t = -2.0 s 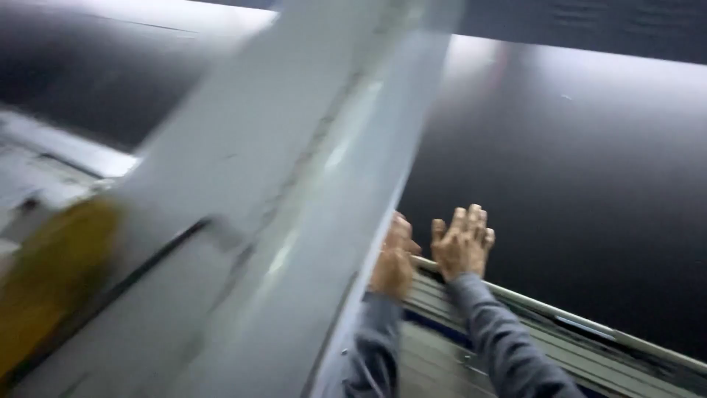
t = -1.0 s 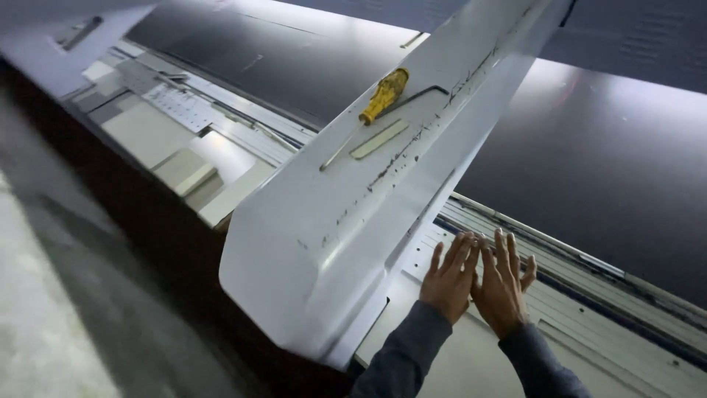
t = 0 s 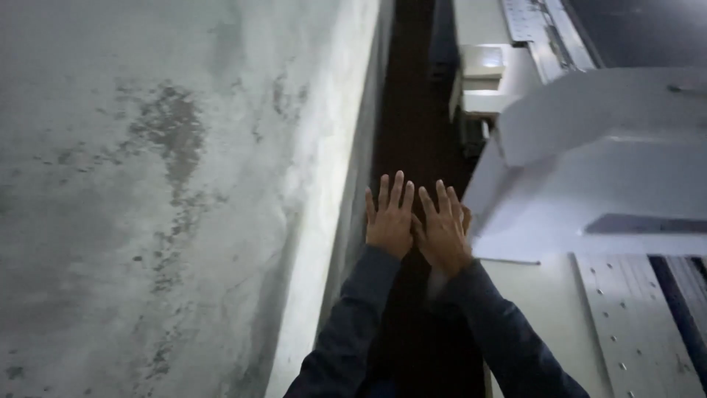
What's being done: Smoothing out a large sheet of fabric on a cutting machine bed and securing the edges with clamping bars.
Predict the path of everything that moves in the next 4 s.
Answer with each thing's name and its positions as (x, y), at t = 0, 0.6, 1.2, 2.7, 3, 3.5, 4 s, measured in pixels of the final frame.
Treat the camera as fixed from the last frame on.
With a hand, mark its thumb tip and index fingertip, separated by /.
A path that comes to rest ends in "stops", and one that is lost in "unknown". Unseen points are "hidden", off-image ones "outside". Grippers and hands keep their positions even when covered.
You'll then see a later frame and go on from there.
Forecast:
white clamping bar: hidden (596, 123) (596, 123) (704, 172) (695, 153) (692, 144) (689, 139)
large black fabric sheet: (652, 33) (652, 33) (652, 33) outside outside outside outside
left hand: (407, 228)/(412, 186) (419, 118)/(428, 94) (503, 68)/(527, 52) (654, 165)/(650, 162) (651, 157)/(661, 155) (652, 149)/(653, 152) (643, 144)/(645, 147)
right hand: (413, 220)/(423, 192) (424, 108)/(442, 99) (516, 59)/(534, 60) (696, 171)/(704, 174) (686, 155)/(698, 154) (657, 147)/(657, 147) (682, 131)/(678, 131)

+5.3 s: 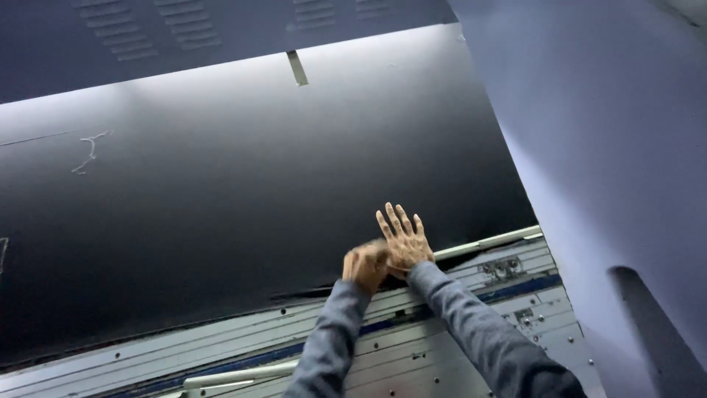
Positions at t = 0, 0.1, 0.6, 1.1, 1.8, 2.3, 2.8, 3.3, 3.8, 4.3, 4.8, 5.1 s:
white clamping bar: (245, 375) (245, 375) (245, 375) (245, 375) (316, 301) (286, 253) (286, 253) (275, 287) (270, 303) (261, 298) (236, 305) (236, 305)
large black fabric sheet: (254, 182) (254, 182) (254, 182) (254, 182) (170, 203) (166, 201) (145, 217) (158, 215) (154, 219) (162, 207) stops
left hand: (398, 257)/(392, 256) (393, 238)/(382, 231) (382, 218)/(358, 211) (324, 294)/(320, 275) (262, 287)/(253, 282) (246, 286)/(250, 283) (240, 306)/(244, 305) (240, 311)/(246, 309) (241, 320)/(248, 314) (250, 272)/(234, 250) (247, 259)/(230, 242) (247, 260)/(230, 242)
right hand: (375, 249)/(377, 214) (384, 251)/(380, 218) (381, 237)/(385, 208) (349, 260)/(354, 235) (302, 308)/(299, 299) (241, 295)/(253, 265) (265, 311)/(259, 308) (253, 293)/(246, 296) (264, 309)/(253, 304) (261, 313)/(254, 307) (251, 268)/(242, 257) (247, 259)/(280, 228)

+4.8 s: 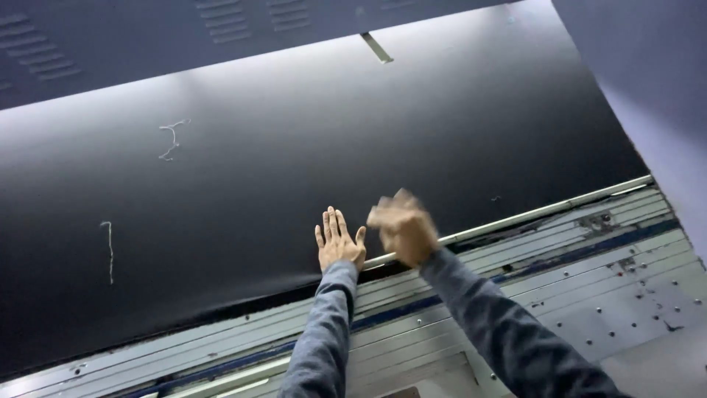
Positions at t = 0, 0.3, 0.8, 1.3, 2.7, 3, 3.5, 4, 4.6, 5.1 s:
white clamping bar: (237, 380) (237, 380) (237, 380) (237, 380) (285, 254) (241, 254) (241, 265) (242, 273) (255, 292) (248, 299)
large black fabric sheet: (293, 177) (293, 177) (293, 177) (293, 177) (206, 188) (190, 189) (202, 202) (196, 194) (225, 184) (224, 188)
left hand: (367, 225)/(340, 213) (364, 227)/(339, 213) (364, 227)/(339, 210) (369, 233)/(353, 218) (246, 292)/(242, 284) (233, 291)/(235, 286) (233, 303)/(235, 304) (232, 307)/(234, 305) (238, 314)/(241, 307) (234, 277)/(220, 258)
right hand: (382, 230)/(371, 220) (373, 223)/(393, 195) (375, 230)/(394, 193) (419, 216)/(428, 187) (268, 258)/(263, 244) (234, 272)/(230, 257) (258, 306)/(253, 303) (230, 283)/(225, 278) (252, 316)/(239, 305) (231, 325)/(236, 318)

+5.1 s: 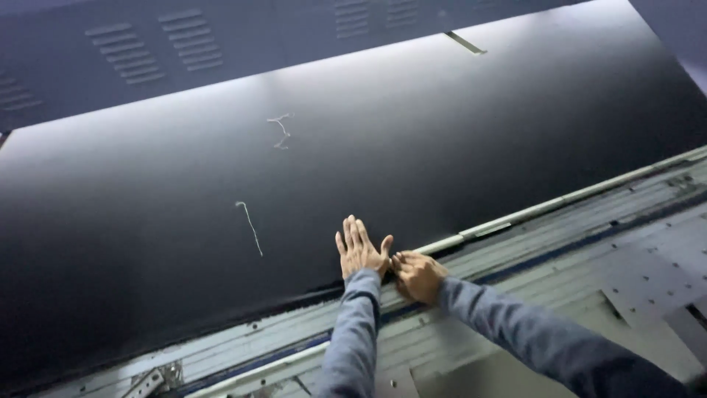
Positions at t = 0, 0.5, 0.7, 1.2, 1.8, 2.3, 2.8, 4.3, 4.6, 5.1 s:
white clamping bar: (265, 369) (265, 369) (265, 369) (265, 369) (265, 369) (266, 367) (303, 262) (264, 286) (270, 296) (261, 304)
large black fabric sheet: (353, 166) (353, 166) (353, 166) (353, 166) (353, 166) (274, 177) (247, 182) (237, 189) (243, 192) (236, 188)
left hand: (391, 236)/(365, 224) (381, 227)/(352, 214) (384, 231)/(355, 219) (381, 230)/(351, 218) (366, 265)/(354, 243) (252, 310)/(252, 303) (261, 299)/(251, 291) (245, 308)/(247, 307) (242, 312)/(246, 308) (250, 304)/(251, 297)
right hand: (392, 279)/(392, 274) (398, 216)/(398, 207) (398, 230)/(407, 202) (399, 225)/(410, 200) (409, 222)/(412, 194) (260, 375)/(255, 366) (299, 268)/(293, 268) (262, 292)/(256, 291) (282, 296)/(269, 297) (281, 322)/(268, 303)

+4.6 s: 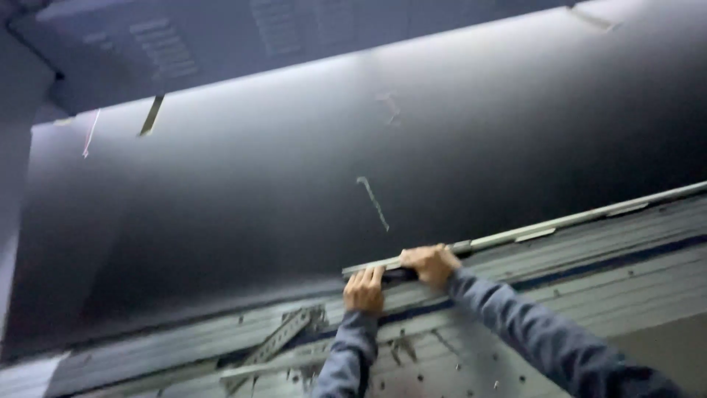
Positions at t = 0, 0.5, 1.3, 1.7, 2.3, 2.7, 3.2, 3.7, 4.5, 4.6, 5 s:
white clamping bar: (282, 364) (282, 364) (282, 364) (282, 364) (282, 364) (318, 338) (278, 251) (274, 260) (267, 279) (272, 285) (278, 288)
large black fabric sheet: (398, 155) (391, 150) (391, 150) (391, 150) (346, 163) (317, 169) (289, 174) (292, 186) (270, 180) (280, 177) (294, 178)
left hand: (379, 272)/(383, 269) (385, 265)/(384, 260) (389, 230)/(360, 216) (390, 229)/(361, 214) (317, 293)/(317, 276) (262, 291)/(262, 290) (264, 285)/(261, 276) (255, 284)/(257, 284) (258, 293)/(261, 292) (258, 295)/(262, 293) (254, 302)/(260, 299)
right hand: (414, 260)/(401, 261) (415, 284)/(402, 266) (405, 236)/(414, 208) (406, 227)/(422, 201) (332, 305)/(330, 287) (310, 347)/(292, 338) (272, 253)/(263, 244) (271, 292)/(268, 287) (268, 278)/(260, 277) (271, 282)/(263, 282) (281, 288)/(274, 287)

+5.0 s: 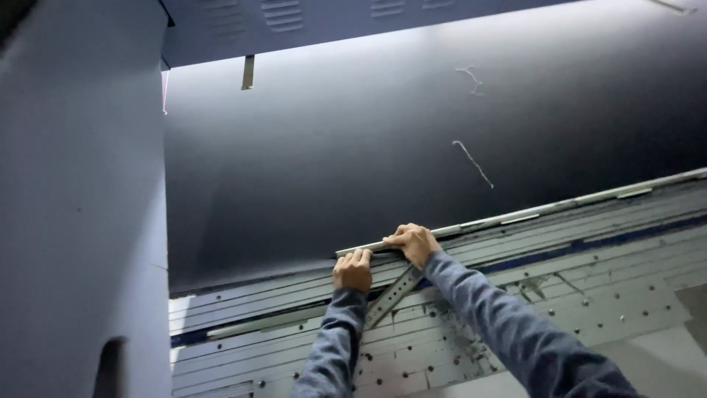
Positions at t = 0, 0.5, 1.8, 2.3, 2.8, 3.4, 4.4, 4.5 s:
white clamping bar: (267, 323) (267, 323) (267, 323) (267, 323) (267, 323) (338, 234) (257, 244) (257, 244)
large black fabric sheet: (442, 127) (424, 130) (424, 130) (424, 130) (355, 147) (313, 150) (302, 152) (300, 154)
left hand: (364, 259)/(368, 256) (385, 226)/(378, 219) (383, 217)/(358, 203) (385, 228)/(367, 212) (264, 284)/(264, 272) (240, 272)/(236, 272) (232, 278)/(233, 273) (232, 281)/(235, 278)
right hand: (389, 245)/(382, 244) (395, 247)/(385, 247) (389, 216)/(409, 193) (421, 214)/(430, 187) (316, 285)/(316, 271) (311, 246)/(295, 227) (251, 277)/(252, 277) (249, 279)/(253, 280)

